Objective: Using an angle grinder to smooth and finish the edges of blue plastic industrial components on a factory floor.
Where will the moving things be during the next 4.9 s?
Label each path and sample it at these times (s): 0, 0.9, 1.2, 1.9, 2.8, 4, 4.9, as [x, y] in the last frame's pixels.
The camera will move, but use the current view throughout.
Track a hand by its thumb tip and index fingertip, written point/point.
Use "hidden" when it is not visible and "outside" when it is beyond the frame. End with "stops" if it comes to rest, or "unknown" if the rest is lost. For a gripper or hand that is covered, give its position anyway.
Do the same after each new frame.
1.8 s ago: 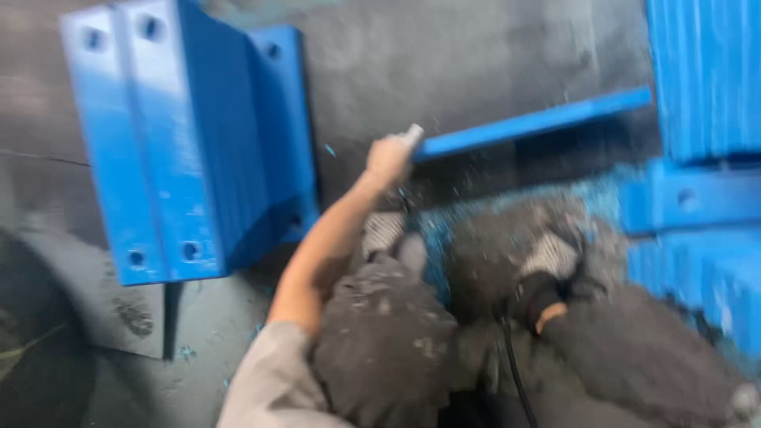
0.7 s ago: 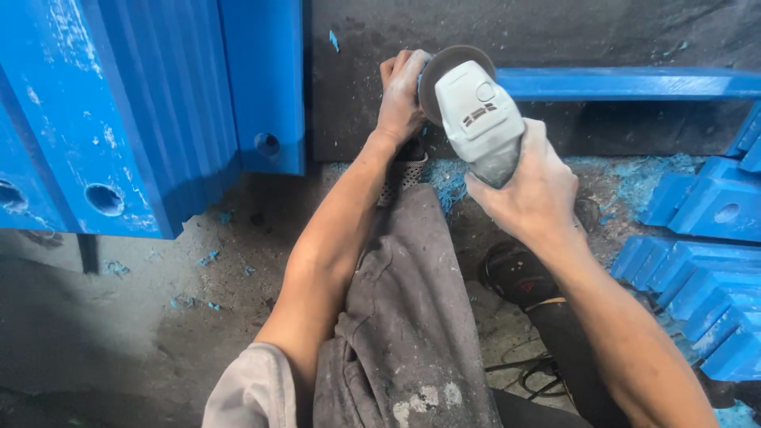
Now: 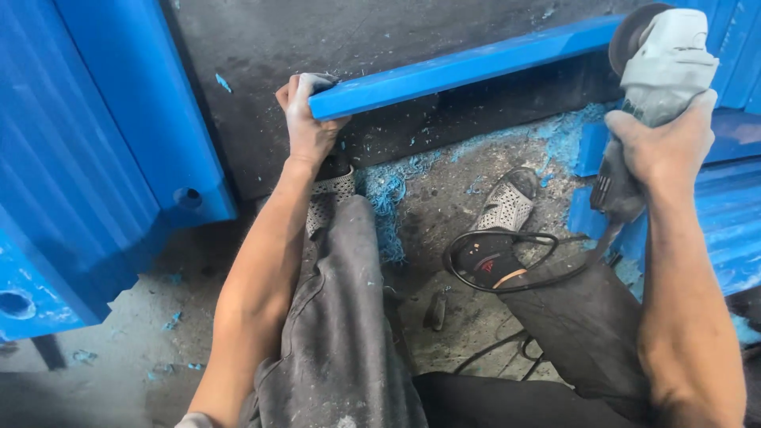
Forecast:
angle grinder: [654, 95] [681, 122] [651, 146] outside outside outside outside
blue plastic plate with holes: [470, 68] [482, 70] [501, 49] [623, 235] [625, 325] [520, 303] [585, 300]
left hand: [356, 107]/[334, 88] [351, 103]/[334, 89] [352, 98]/[340, 83] [651, 180]/outside [553, 334]/[604, 300] [520, 322]/[545, 293] [539, 323]/[575, 284]
right hand: [611, 126]/[672, 100] [642, 119]/[701, 111] [627, 150]/[661, 133] outside outside outside outside

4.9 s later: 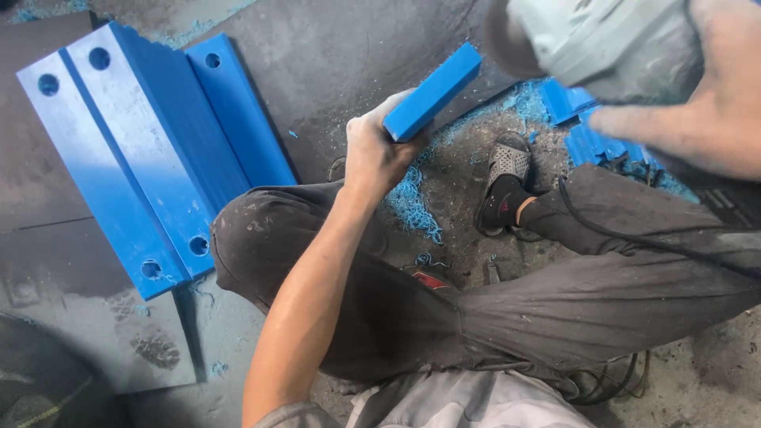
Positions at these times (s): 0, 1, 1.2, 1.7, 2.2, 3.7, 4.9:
angle grinder: [648, 59] [642, 54] [649, 49] [557, 103] hidden [697, 78] [528, 76]
blue plastic plate with holes: [432, 95] [430, 92] [430, 98] [410, 124] [441, 102] [426, 70] [444, 76]
left hand: [428, 124]/[421, 89] [429, 129]/[418, 96] [430, 131]/[418, 96] [428, 130]/[418, 91] [431, 135]/[421, 105] [441, 92]/[426, 76] [356, 140]/[343, 123]
right hand: [592, 122]/[611, 9] [590, 122]/[610, 11] [599, 117]/[614, 11] [554, 168]/[596, 61] unknown

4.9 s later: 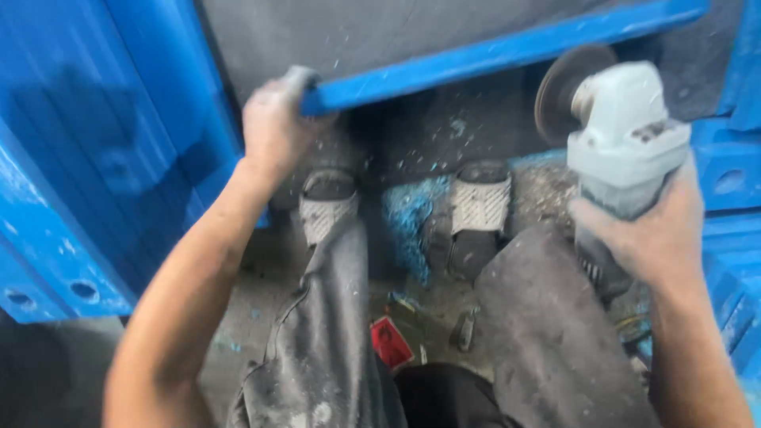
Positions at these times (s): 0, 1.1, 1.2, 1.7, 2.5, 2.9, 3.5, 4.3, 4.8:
angle grinder: [621, 166] [356, 140] [367, 141] [439, 122] [343, 146] [460, 120] [413, 128] [421, 126] [439, 125]
blue plastic plate with holes: [505, 53] [428, 78] [433, 76] [462, 68] [425, 86] [391, 90] [443, 71] [447, 72] [464, 76]
left hand: [331, 107]/[314, 76] [314, 125]/[291, 96] [313, 128]/[293, 97] [318, 124]/[299, 101] [324, 123]/[300, 100] [311, 125]/[298, 103] [314, 121]/[298, 100] [316, 123]/[302, 101] [315, 115]/[307, 99]
right hand: [573, 201]/[630, 143] [360, 186]/[370, 122] [365, 187]/[377, 129] [424, 174]/[456, 123] [353, 188]/[365, 129] [441, 169]/[480, 122] [409, 172]/[435, 119] [418, 176]/[443, 121] [440, 170]/[477, 122]

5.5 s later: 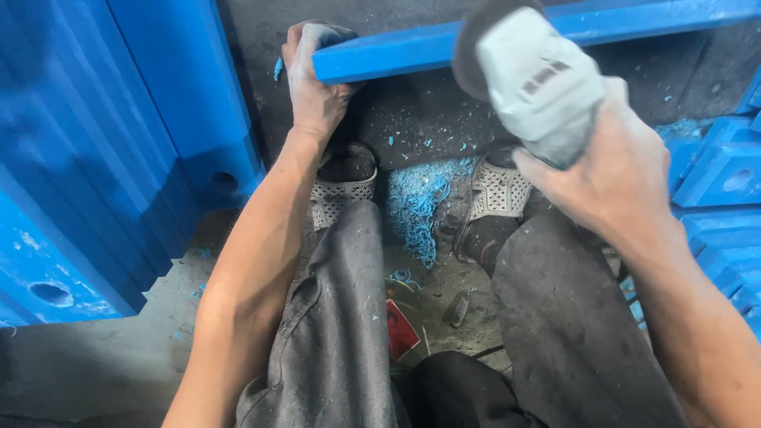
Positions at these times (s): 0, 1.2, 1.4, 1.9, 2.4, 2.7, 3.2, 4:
angle grinder: [549, 97] [726, 110] [651, 82] [746, 125] [748, 106] [751, 109] [742, 111] [728, 119]
blue plastic plate with holes: [565, 26] [502, 31] [504, 25] [504, 19] [494, 10] [493, 13] [499, 17] [513, 25]
left hand: [356, 62]/[342, 39] [362, 46]/[340, 26] [361, 41]/[342, 24] [351, 33]/[333, 17] [345, 27]/[328, 14] [340, 29]/[330, 14] [347, 31]/[332, 16] [355, 43]/[338, 22]
right hand: [516, 154]/[581, 99] [669, 130]/[749, 98] [608, 123]/[693, 92] [695, 119]/[754, 101] [689, 113]/[760, 91] [710, 115]/outside [706, 109]/outside [677, 129]/[757, 113]

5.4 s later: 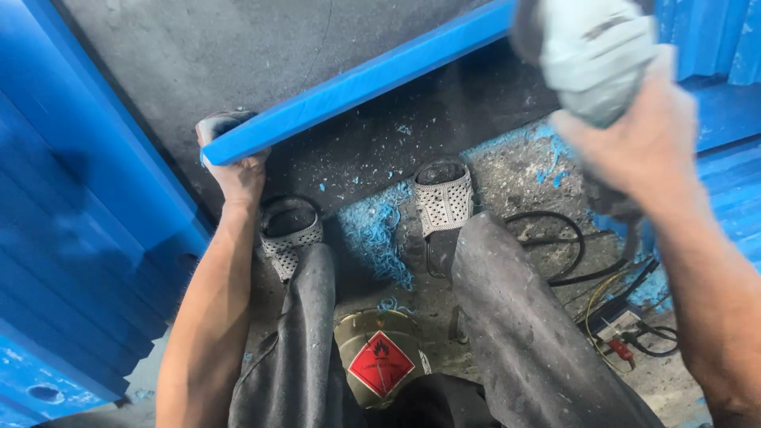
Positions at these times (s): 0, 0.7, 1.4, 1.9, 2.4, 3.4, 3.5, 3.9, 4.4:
angle grinder: [598, 81] [501, 104] [345, 74] [590, 54] outside outside outside outside outside
blue plastic plate with holes: [380, 74] [393, 71] [357, 106] [389, 84] [412, 77] [575, 78] [561, 129] [432, 277] [448, 208]
left hand: [264, 125]/[242, 122] [272, 129]/[247, 120] [284, 145]/[252, 123] [275, 144]/[247, 121] [273, 139]/[249, 128] [524, 184]/[509, 169] [552, 237]/[526, 254] [466, 392]/[296, 418] [433, 294]/[407, 277]
right hand: [562, 114]/[630, 74] [477, 153]/[533, 97] [312, 122]/[321, 79] unknown

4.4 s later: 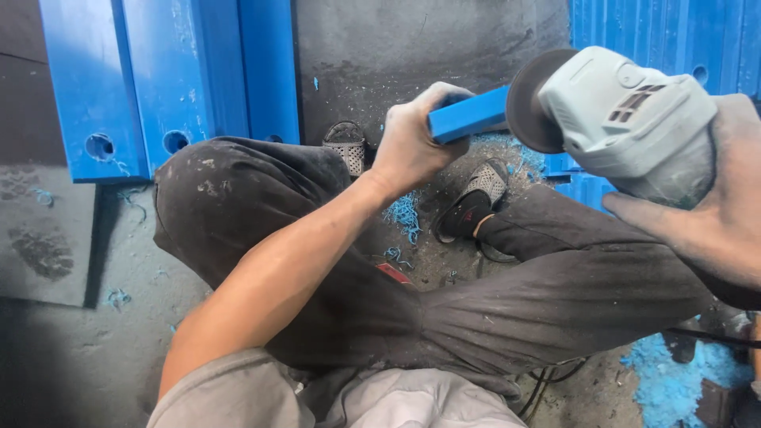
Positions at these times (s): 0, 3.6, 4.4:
angle grinder: [648, 143] [666, 250] [748, 325]
blue plastic plate with holes: [473, 115] [254, 23] [254, 23]
left hand: [469, 134]/[470, 95] [257, 127]/[261, 124] [619, 241]/[621, 205]
right hand: [614, 200]/[665, 110] [711, 295]/[690, 266] outside/[729, 302]

